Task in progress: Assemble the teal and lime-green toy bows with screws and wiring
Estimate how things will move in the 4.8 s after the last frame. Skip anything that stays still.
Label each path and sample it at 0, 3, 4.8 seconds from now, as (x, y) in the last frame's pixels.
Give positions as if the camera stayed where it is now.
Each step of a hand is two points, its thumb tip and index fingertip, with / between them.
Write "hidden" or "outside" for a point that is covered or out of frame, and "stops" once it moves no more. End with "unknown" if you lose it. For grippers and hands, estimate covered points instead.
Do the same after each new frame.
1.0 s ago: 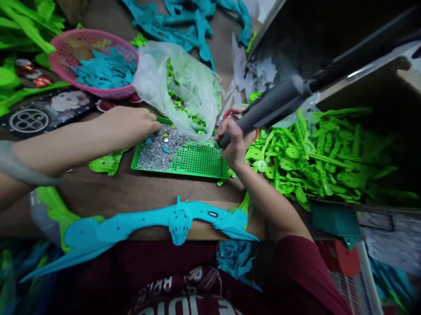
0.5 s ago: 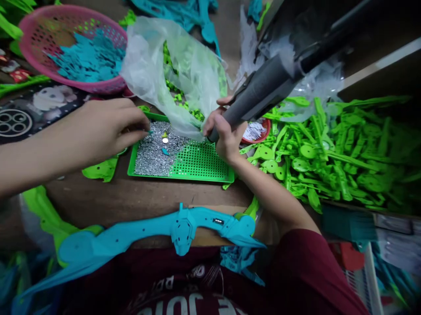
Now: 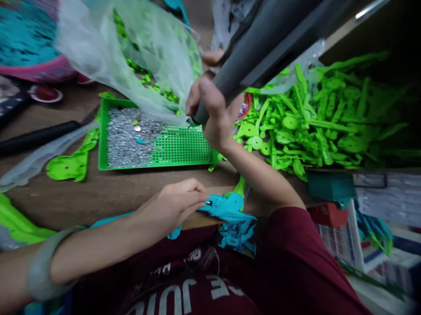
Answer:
teal and lime-green toy bow: (175, 227) (170, 212) (168, 219)
grey electric screwdriver: (253, 54) (283, 140) (283, 140)
left hand: (205, 202)/(213, 204) (47, 291)/(83, 266) (165, 286)/(172, 260)
right hand: (209, 75)/(208, 62) (82, 302)/(88, 241) (246, 200)/(246, 196)

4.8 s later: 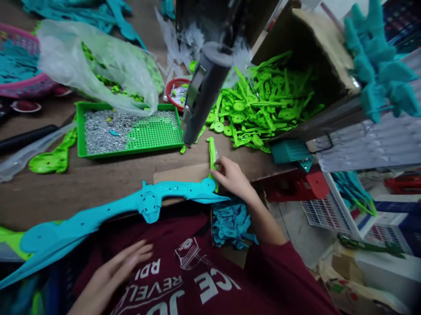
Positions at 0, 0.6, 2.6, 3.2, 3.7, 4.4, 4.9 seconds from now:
teal and lime-green toy bow: (150, 201) (128, 216) (130, 205) (126, 205) (126, 205) (132, 209) (130, 203)
grey electric screwdriver: (204, 89) (204, 89) (171, 46) (225, 64) (193, 71) (189, 75) (188, 72)
left hand: (150, 250)/(158, 236) (202, 216)/(198, 215) (209, 193)/(211, 198) (175, 136)/(177, 135) (155, 123)/(160, 129) (186, 203)/(201, 188) (184, 194)/(197, 181)
right hand: (213, 168)/(215, 166) (223, 189)/(220, 188) (157, 82)/(154, 75) (194, 87)/(202, 71) (168, 85)/(173, 94) (166, 90)/(171, 88) (163, 90)/(169, 90)

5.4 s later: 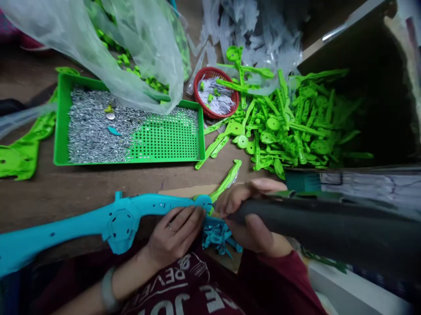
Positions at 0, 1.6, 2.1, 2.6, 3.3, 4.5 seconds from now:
teal and lime-green toy bow: (120, 223) (130, 221) (133, 220) (137, 219) (133, 221) (144, 215)
grey electric screwdriver: (335, 229) (251, 75) (273, 227) (280, 155) (290, 63) hidden
left hand: (195, 224)/(212, 218) (193, 224)/(203, 212) (193, 228)/(196, 225) (188, 229)/(198, 219) (197, 223)/(206, 208) (209, 218)/(215, 203)
right hand: (246, 226)/(259, 190) (207, 87)/(211, 79) (201, 232)/(210, 195) unknown

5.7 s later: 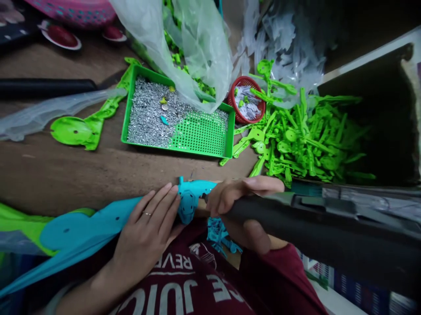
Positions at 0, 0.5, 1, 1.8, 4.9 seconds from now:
teal and lime-green toy bow: (186, 199) (185, 201) (185, 200) (188, 195) (137, 219)
grey electric screwdriver: hidden (323, 228) (304, 149) (286, 75) hidden
left hand: (183, 218)/(183, 197) (177, 220)/(180, 202) (180, 219)/(179, 201) (192, 217)/(195, 200) (64, 261)/(87, 244)

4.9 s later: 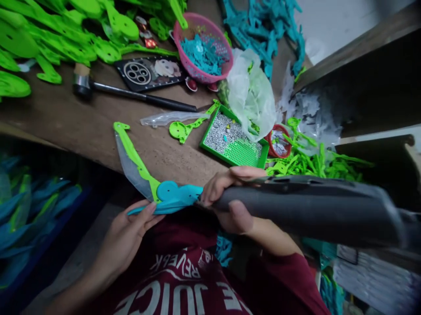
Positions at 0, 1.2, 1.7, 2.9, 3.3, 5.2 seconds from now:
teal and lime-green toy bow: (196, 195) (220, 215) (227, 212) (230, 202) (229, 203) (235, 201)
grey electric screwdriver: hidden (336, 200) (336, 200) (327, 133) (301, 135) (360, 165)
left hand: (156, 203)/(158, 201) (153, 215)/(166, 210) (153, 215)/(164, 210) (150, 198)/(157, 200) (151, 200)/(159, 205) (163, 203)/(169, 204)

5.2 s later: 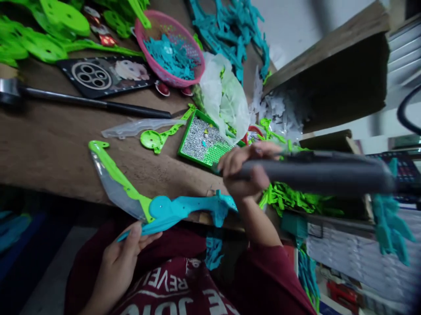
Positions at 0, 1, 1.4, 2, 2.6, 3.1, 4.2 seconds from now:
teal and lime-green toy bow: (219, 207) (218, 206) (207, 209) (161, 209) (211, 207) (212, 209) hidden
grey electric screwdriver: (316, 173) (297, 179) (239, 305) hidden (321, 172) (353, 177) (353, 177)
black-handled hammer: (79, 101) (79, 101) (79, 101) (79, 101) (79, 101) (79, 101) (150, 167)
left hand: (140, 225)/(150, 223) (139, 223)/(152, 224) (142, 224)/(148, 239) (123, 223)/(137, 230) (222, 202)/(216, 189) (223, 204)/(219, 196) unknown
right hand: (251, 153)/(237, 138) (269, 166)/(268, 153) (173, 265)/(163, 278) (174, 255)/(165, 210) (286, 163)/(286, 158) (248, 178)/(242, 176) (158, 183)/(123, 154)

